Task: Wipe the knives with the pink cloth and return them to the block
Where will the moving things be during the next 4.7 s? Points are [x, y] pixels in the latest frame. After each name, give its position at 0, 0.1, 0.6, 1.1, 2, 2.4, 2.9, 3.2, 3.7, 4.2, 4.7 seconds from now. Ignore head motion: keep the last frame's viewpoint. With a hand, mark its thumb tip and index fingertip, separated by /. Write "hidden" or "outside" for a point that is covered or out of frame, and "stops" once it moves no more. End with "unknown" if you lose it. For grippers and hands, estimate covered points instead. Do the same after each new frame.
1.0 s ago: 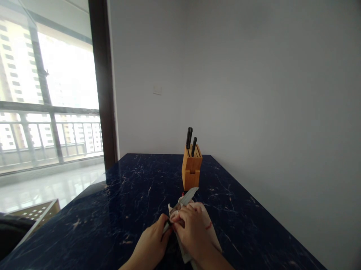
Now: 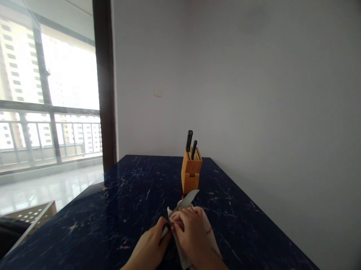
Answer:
right hand: [177, 223]/[173, 223] [177, 224]/[172, 224] [177, 221]/[173, 215] [178, 223]/[174, 220] [177, 224]/[172, 222] [177, 222]/[171, 222] [177, 224]/[173, 224] [176, 225]/[173, 227] [178, 221]/[175, 223] [178, 222]/[172, 222] [176, 224]/[170, 223]

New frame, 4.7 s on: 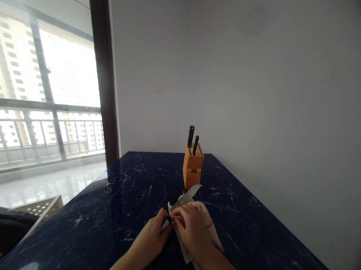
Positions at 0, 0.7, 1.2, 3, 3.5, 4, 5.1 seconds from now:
black-handled kitchen knife with steel bolster: [180, 202] [181, 204] [181, 209] [157, 195] [157, 205] [161, 212] hidden
pink patterned cloth: [204, 222] [205, 222] [199, 229] [205, 222] [200, 228] [209, 219] [209, 218]
left hand: [171, 224]/[173, 224] [171, 225]/[169, 227] [170, 227]/[168, 229] [167, 204]/[166, 196] [163, 202]/[165, 216] [170, 211]/[173, 213] unknown
right hand: [178, 218]/[173, 217] [178, 218]/[173, 217] [198, 197]/[195, 196] [178, 212]/[179, 213] [194, 204]/[191, 200] [187, 205]/[182, 206] [186, 205]/[181, 206]

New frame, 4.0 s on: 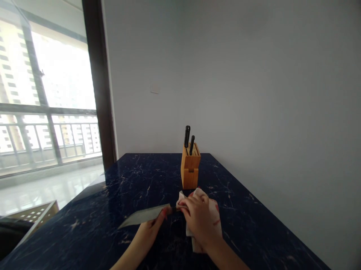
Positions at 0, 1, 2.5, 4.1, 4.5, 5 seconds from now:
black-handled kitchen knife with steel bolster: [157, 213] hidden [153, 214] [151, 208] [157, 198] [148, 204]
pink patterned cloth: [205, 218] [205, 217] [205, 218] [203, 217] [200, 223] [198, 225]
right hand: [183, 205]/[179, 206] [182, 205]/[177, 206] [185, 208]/[181, 207] [171, 216]/[173, 213] [173, 212]/[174, 209] [172, 222]/[176, 206]

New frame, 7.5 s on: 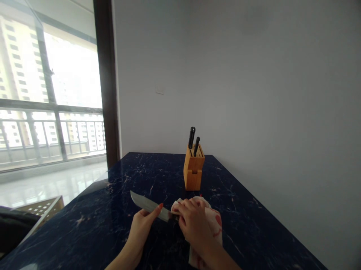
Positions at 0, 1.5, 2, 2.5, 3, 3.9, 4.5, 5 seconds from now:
black-handled kitchen knife with steel bolster: [158, 210] [155, 208] [151, 205] [142, 198] [156, 206] [181, 183] [229, 150] [207, 145]
pink patterned cloth: [207, 224] [207, 224] [207, 225] [206, 225] [199, 225] stops
left hand: [165, 205]/[163, 209] [161, 204]/[159, 206] [156, 200]/[155, 202] [142, 193]/[139, 198] [156, 200]/[156, 202] [152, 197]/[159, 207] [151, 199]/[156, 210] [150, 199]/[156, 210]
right hand: [183, 213]/[175, 209] [183, 220]/[178, 219] [189, 218]/[184, 221] [181, 221]/[181, 213] [178, 220]/[169, 209] [199, 195]/[197, 189] [248, 139]/[245, 140] [215, 124]/[218, 130]

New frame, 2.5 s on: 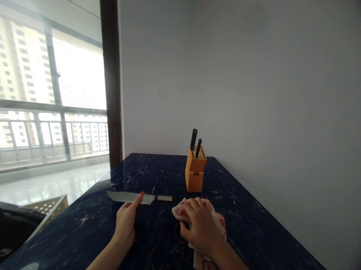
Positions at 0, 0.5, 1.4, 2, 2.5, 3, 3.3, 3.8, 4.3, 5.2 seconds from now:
black-handled kitchen knife with steel bolster: [144, 199] [158, 207] [183, 184] [230, 153] [209, 147] [205, 150] stops
pink patterned cloth: [208, 227] [201, 226] [201, 226] [201, 226] [201, 226] [201, 226] [201, 226] [189, 222] [177, 202] [182, 201]
left hand: [144, 194]/[142, 198] [158, 201]/[159, 203] [155, 198]/[161, 208] [154, 199]/[159, 211] [153, 200]/[158, 211] [153, 199]/[160, 214] [154, 201]/[161, 215] [158, 202]/[164, 216] [156, 203]/[158, 206] [153, 215]/[163, 214]
right hand: [183, 223]/[183, 214] [180, 221]/[171, 210] [201, 196]/[199, 191] [249, 142]/[247, 143] [217, 127]/[220, 133] [203, 140]/[207, 143] [204, 201]/[204, 195] [215, 245]/[203, 225] [200, 209]/[194, 194] [204, 214]/[206, 215]

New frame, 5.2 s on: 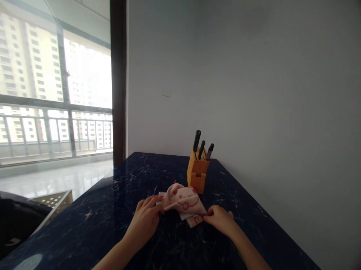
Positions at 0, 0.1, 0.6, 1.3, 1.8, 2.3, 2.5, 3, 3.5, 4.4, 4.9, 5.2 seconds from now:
pink patterned cloth: [184, 202] [184, 202] [185, 201] [186, 201] [186, 202] [187, 200] [186, 200] [186, 204] [187, 206] [187, 208] [190, 208] [190, 207]
left hand: [155, 213]/[165, 214] [155, 215]/[165, 205] [156, 218]/[165, 205] [155, 218]/[164, 206] [155, 218]/[164, 205] [155, 218]/[165, 207] [156, 219]/[164, 205] [157, 219]/[164, 204] [155, 219]/[164, 204] [150, 219]/[162, 209] [158, 213]/[164, 210] [162, 203]/[164, 203]
right hand: [206, 216]/[208, 217] [206, 215]/[207, 216] [213, 201]/[211, 202] [216, 201]/[213, 200] [214, 211]/[217, 209] [219, 201]/[217, 199] [219, 197]/[217, 192] [225, 200]/[220, 198] [226, 213]/[219, 209] [209, 219]/[206, 215] [198, 219]/[197, 215] [199, 215]/[196, 216]

